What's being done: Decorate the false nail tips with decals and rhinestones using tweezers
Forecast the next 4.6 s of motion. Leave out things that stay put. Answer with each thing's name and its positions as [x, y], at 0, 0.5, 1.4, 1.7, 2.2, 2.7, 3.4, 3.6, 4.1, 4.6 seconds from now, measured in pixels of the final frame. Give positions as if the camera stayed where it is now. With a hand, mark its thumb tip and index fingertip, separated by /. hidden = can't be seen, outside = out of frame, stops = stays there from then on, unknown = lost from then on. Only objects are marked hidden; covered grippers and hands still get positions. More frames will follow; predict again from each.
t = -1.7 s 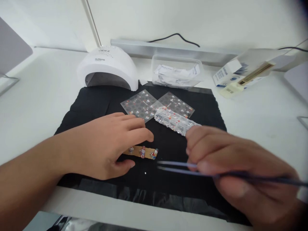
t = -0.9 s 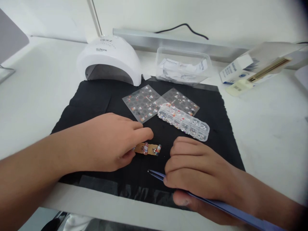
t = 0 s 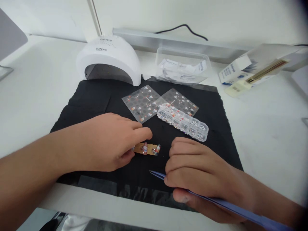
purple tweezers: [220, 202] [222, 201] [225, 197] [225, 197] [226, 195] [233, 193] [237, 194] [237, 193] [246, 163] [230, 140]
tiny rhinestone: [149, 171] [149, 171] [149, 171] [149, 171] [149, 171] [149, 171] [149, 171] [149, 171] [157, 164] [160, 157]
left hand: [130, 148]/[139, 145] [130, 148]/[139, 145] [130, 148]/[139, 145] [130, 148]/[139, 145] [130, 148]/[139, 145] [130, 148]/[138, 146] [130, 148]/[135, 147] [130, 148]/[135, 147] [132, 151]/[145, 147] [147, 151]/[152, 158]
right hand: [167, 185]/[168, 188] [172, 189]/[172, 189] [174, 188]/[174, 190] [174, 186]/[175, 188] [178, 183]/[178, 189] [181, 180]/[181, 185] [180, 181]/[180, 188] [179, 180]/[179, 187] [207, 168]/[189, 169] [221, 137]/[201, 144]

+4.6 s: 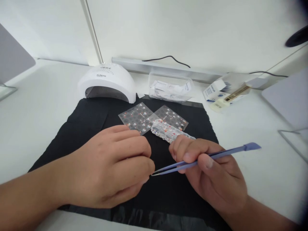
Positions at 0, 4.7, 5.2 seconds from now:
left hand: [141, 169]/[146, 176] [146, 181]/[140, 181] [145, 181]/[141, 182]

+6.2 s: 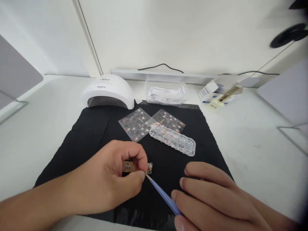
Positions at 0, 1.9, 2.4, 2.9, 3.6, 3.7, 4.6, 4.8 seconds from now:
purple tweezers: [177, 210] [176, 204] hidden hidden [211, 153] [211, 152] [242, 177] [180, 142]
tiny rhinestone: [146, 174] [149, 168] [155, 161] [160, 156] [160, 156] [160, 156] [160, 156] hidden
left hand: [147, 178]/[138, 179] [154, 176]/[144, 175] [139, 158]/[138, 159] [133, 166]/[137, 156] [125, 176]/[127, 176] [125, 168]/[128, 159] [125, 129]/[130, 127] [125, 128]/[131, 124]
right hand: [181, 211]/[182, 226] [172, 207]/[172, 216] unknown

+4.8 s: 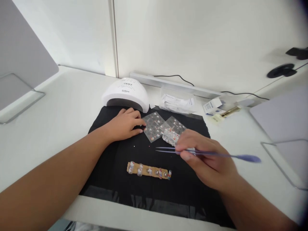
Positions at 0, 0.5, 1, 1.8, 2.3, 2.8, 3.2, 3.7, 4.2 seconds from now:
purple tweezers: [207, 153] [188, 151] [185, 149] [184, 149] [186, 150] stops
right hand: [184, 156]/[180, 158] [171, 149]/[169, 150] [166, 147]/[165, 150] [166, 147]/[165, 150] [167, 148]/[166, 151] stops

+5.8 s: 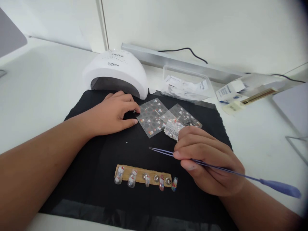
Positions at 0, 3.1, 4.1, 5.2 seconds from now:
purple tweezers: [221, 169] outside hidden [239, 223]
wooden strip holding false nail tips: [144, 177] [159, 181] [153, 184] [147, 160]
tiny rhinestone: [150, 148] [161, 188] [152, 189] [152, 189]
left hand: [138, 120]/[139, 115] [160, 183]/[154, 178] [141, 189]/[156, 165] [131, 160]/[128, 161]
right hand: [180, 159]/[175, 162] outside unknown

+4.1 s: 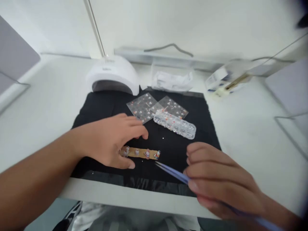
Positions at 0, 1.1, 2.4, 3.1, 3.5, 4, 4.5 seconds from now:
purple tweezers: [221, 201] [187, 165] [182, 164] [194, 151] [191, 148] [193, 149] [178, 160]
wooden strip holding false nail tips: [140, 153] [138, 141] [138, 140] [139, 144] [152, 143] [147, 144] [140, 135]
tiny rhinestone: [142, 161] [142, 161] [142, 161] [150, 147] [148, 148] [143, 151] [138, 154]
left hand: [133, 158]/[143, 143] [126, 142]/[124, 143] [126, 142]/[124, 142] [134, 145]/[134, 144] [143, 145]/[143, 147] [139, 144]/[139, 146] [125, 136]/[127, 136]
right hand: [208, 196]/[193, 189] [165, 171]/[159, 169] [164, 168]/[159, 166] [181, 156]/[170, 153] [178, 152]/[168, 150] [181, 157]/[171, 154] [158, 162]/[153, 159]

